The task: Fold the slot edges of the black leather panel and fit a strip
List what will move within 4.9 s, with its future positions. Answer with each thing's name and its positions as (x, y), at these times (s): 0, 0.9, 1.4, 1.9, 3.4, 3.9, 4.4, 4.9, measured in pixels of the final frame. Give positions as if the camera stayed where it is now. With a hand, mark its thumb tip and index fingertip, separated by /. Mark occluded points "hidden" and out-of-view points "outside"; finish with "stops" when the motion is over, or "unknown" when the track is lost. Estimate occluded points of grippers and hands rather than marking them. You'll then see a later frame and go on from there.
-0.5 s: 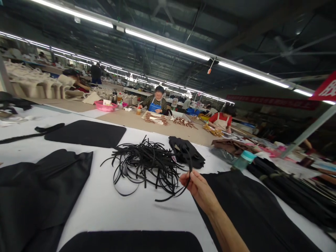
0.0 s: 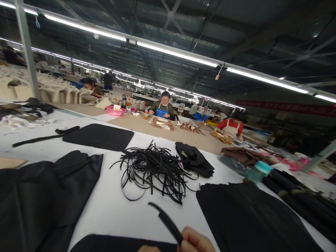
thin black strip: (181, 210) outside outside outside outside stops
thin black strip: (182, 202) outside outside hidden hidden hidden hidden hidden

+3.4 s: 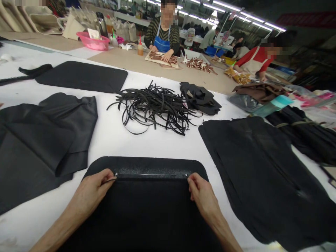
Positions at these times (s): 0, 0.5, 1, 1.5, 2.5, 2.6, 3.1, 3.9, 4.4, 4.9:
right hand: (189, 178)/(189, 186) (189, 177)/(190, 185) (188, 177)/(189, 186) (186, 178)/(187, 185) (187, 176)/(192, 181) (188, 176)/(193, 181) (163, 190)/(153, 179) (177, 192)/(168, 180) (195, 190)/(187, 179) (203, 184)/(201, 187)

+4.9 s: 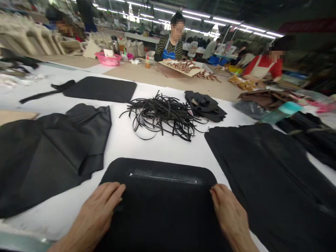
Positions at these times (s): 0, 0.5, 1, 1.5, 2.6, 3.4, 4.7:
thin black strip: hidden (153, 205) (164, 192) (156, 198) (166, 175) stops
left hand: (109, 200)/(125, 188) (147, 208)/(155, 191) (139, 188)/(135, 195) (152, 203)/(153, 200) (129, 168)/(127, 172) (128, 168)/(127, 172) (128, 183)/(148, 171)
right hand: (211, 190)/(209, 193) (151, 203)/(154, 211) (189, 187)/(192, 201) (158, 196)/(162, 209) (197, 177)/(199, 185) stops

